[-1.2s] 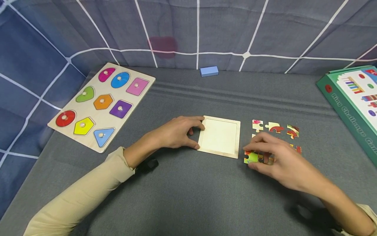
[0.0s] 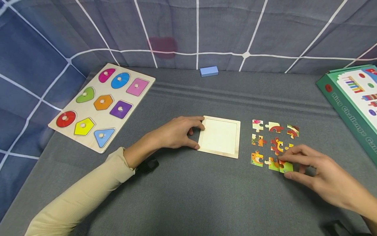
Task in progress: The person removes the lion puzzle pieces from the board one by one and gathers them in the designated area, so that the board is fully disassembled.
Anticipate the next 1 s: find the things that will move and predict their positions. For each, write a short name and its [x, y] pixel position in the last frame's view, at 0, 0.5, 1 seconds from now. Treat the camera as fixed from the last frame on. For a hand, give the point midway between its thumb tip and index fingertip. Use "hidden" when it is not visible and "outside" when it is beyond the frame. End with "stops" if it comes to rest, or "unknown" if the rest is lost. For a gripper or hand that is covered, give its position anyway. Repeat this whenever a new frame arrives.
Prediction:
green corner jigsaw piece: [286, 167] [295, 169] hidden
right hand: [282, 171] [292, 174] unknown

